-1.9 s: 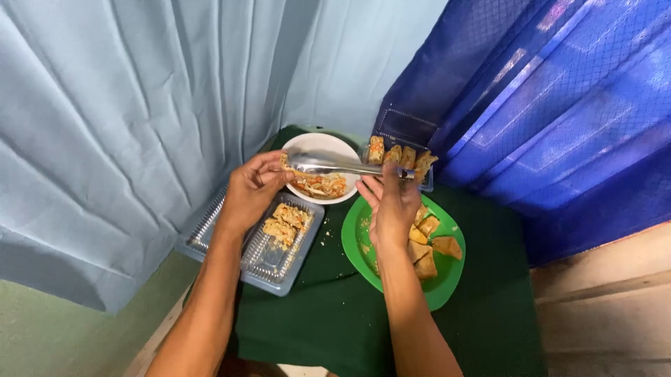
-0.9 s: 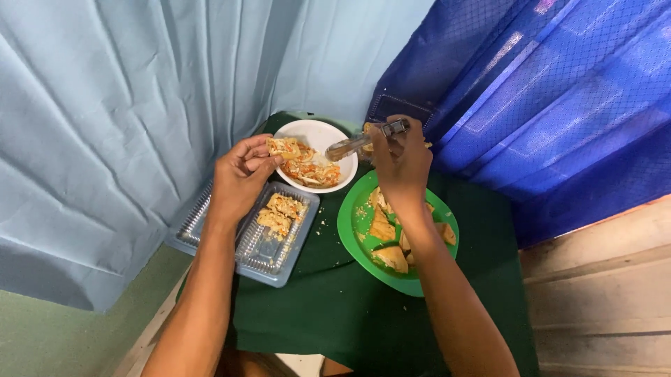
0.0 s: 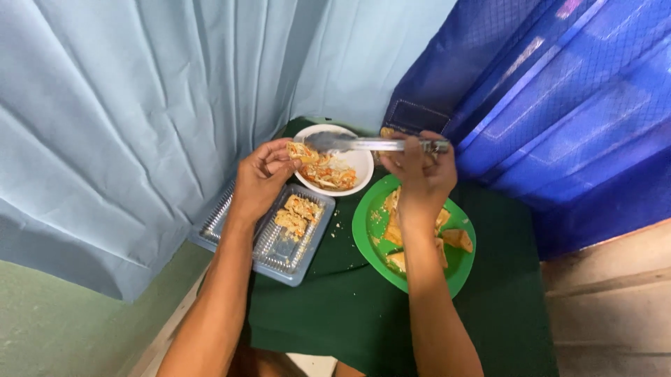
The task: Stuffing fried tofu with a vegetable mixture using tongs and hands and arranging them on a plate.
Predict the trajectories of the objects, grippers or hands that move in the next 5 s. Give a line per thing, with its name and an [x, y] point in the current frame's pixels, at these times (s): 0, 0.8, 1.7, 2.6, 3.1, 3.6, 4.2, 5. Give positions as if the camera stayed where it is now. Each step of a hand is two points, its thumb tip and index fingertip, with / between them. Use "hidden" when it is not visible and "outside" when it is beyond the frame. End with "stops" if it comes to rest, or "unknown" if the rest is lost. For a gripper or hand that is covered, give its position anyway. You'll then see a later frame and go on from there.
metal tongs: [375, 145] [385, 169] [391, 155] [376, 155] [384, 154] [367, 159] [374, 154] [362, 157]
left hand: [303, 165]/[292, 141] [290, 165]/[282, 142] [291, 164]/[280, 140] [297, 159]/[283, 136] [294, 161]/[283, 138] [295, 165]/[284, 140] stops
right hand: [417, 140]/[426, 134] [407, 174]/[425, 168] [425, 155]/[439, 155] [392, 153]/[403, 146] [408, 153]/[417, 150] [381, 154]/[391, 148] [413, 155]/[423, 148] [402, 157]/[406, 159]

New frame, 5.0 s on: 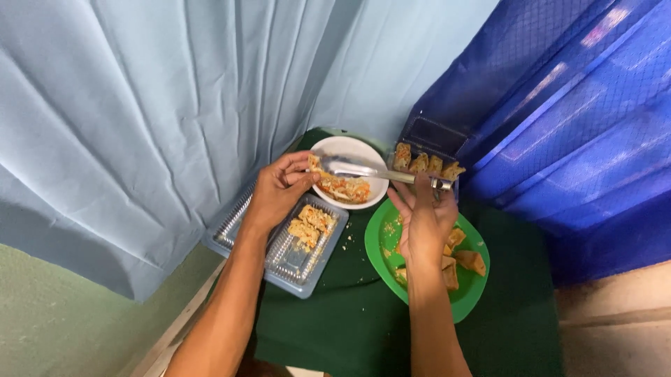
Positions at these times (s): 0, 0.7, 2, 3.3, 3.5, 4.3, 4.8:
metal tongs: [384, 174] [406, 170] [395, 177] [396, 175] [396, 173] [403, 182] [412, 183]
right hand: [425, 175]/[427, 177] [430, 159]/[443, 160] [412, 179]/[425, 174] [439, 178]/[448, 173] [440, 177]/[452, 173] [412, 181]/[424, 173] [422, 181]/[439, 172]

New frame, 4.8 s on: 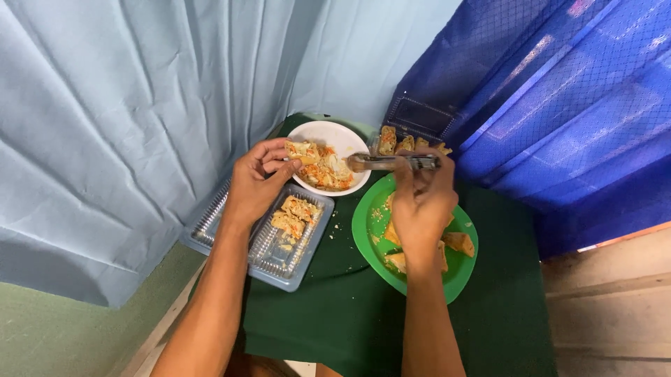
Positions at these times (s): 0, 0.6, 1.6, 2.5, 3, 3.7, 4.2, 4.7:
metal tongs: [390, 162] [379, 164] [374, 156] [367, 160] [378, 154] [379, 164] [397, 157] [380, 161]
right hand: [400, 160]/[417, 149] [388, 157]/[400, 150] [421, 159]/[431, 156] [412, 161]/[412, 165] [428, 159]/[426, 161] [387, 160]/[398, 155] [403, 160]/[418, 152] [386, 154]/[392, 147]

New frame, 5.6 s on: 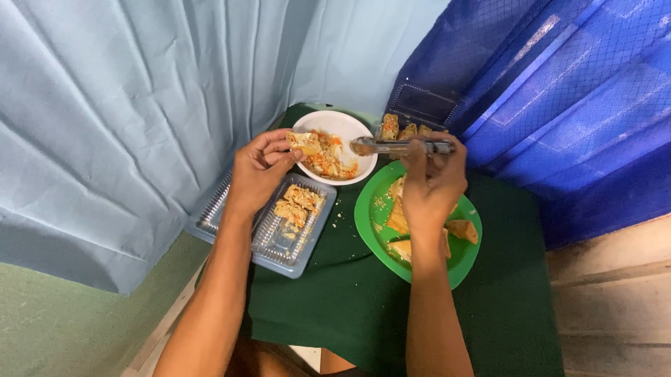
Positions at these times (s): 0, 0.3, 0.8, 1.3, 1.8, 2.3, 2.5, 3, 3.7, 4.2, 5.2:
metal tongs: [399, 147] [388, 142] [380, 139] [375, 143] [381, 152] [396, 147] [384, 143] [378, 138] [362, 151] [386, 150] [332, 151]
stuffed fried tofu piece: [304, 142] [304, 143] [305, 143] [304, 145] [304, 143] [305, 143] [305, 143] [305, 143] [301, 147] [299, 141] [275, 131]
left hand: [301, 156]/[290, 131] [301, 157]/[290, 132] [300, 157]/[290, 131] [301, 157]/[292, 131] [301, 156]/[290, 131] [301, 156]/[290, 131] [302, 156]/[291, 132] [301, 157]/[290, 133] [300, 158]/[291, 131] [294, 151]/[285, 128] [274, 144]/[258, 118]
right hand: [419, 144]/[431, 133] [434, 144]/[446, 138] [430, 143]/[438, 137] [424, 145]/[429, 142] [392, 149]/[408, 136] [428, 147]/[446, 138] [435, 144]/[442, 142] [431, 144]/[438, 140] [409, 151]/[409, 155] [423, 148]/[440, 148] [280, 177]/[287, 170]

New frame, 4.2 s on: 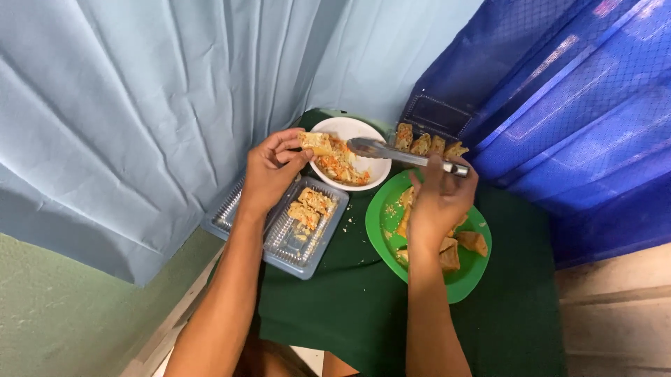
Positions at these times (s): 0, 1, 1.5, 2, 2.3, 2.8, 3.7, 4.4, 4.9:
metal tongs: [406, 157] [355, 155] [355, 155] [355, 155] [355, 155] [398, 147] [413, 154] [428, 148] [415, 150]
stuffed fried tofu piece: [316, 143] [294, 133] [298, 134] [340, 135] [338, 136] [333, 134] [332, 137] stops
left hand: [311, 154]/[302, 130] [292, 145]/[278, 119] [296, 146]/[284, 121] [339, 147]/[329, 124] [336, 147]/[326, 124] [330, 146]/[322, 123] [328, 149]/[319, 127] stops
right hand: [440, 156]/[457, 158] [294, 178]/[302, 172] [343, 134]/[340, 135] [356, 129]/[350, 128] [386, 139]/[378, 137] [389, 152]/[409, 147] [421, 140]/[425, 147] [420, 145]/[426, 141] [406, 148]/[415, 144]

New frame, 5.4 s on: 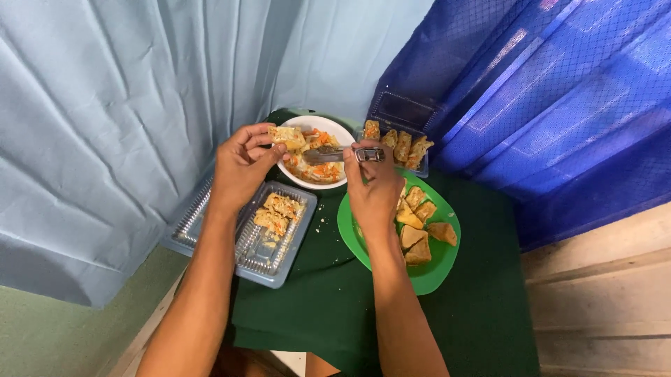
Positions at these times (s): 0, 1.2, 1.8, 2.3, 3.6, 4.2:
metal tongs: [342, 155] [355, 139] [349, 140] [375, 137] [355, 140] [389, 134]
right hand: [346, 149]/[358, 141] [402, 137]/[405, 131] [394, 143]/[391, 145] [414, 138]/[417, 138] [398, 138]/[402, 135] [430, 144]/[427, 148]

